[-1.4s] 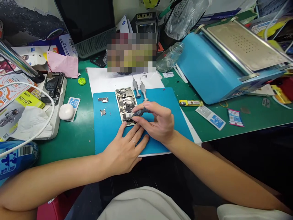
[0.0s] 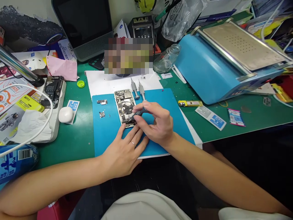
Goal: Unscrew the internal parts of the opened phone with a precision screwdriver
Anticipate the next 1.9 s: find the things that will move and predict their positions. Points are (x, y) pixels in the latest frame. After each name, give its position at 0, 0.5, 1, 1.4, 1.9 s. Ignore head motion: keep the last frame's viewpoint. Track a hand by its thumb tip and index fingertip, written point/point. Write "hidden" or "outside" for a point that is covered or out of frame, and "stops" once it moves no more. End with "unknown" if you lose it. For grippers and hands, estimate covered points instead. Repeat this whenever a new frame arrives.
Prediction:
right hand: (136, 118)/(142, 107) (135, 118)/(143, 106) (136, 118)/(144, 102) stops

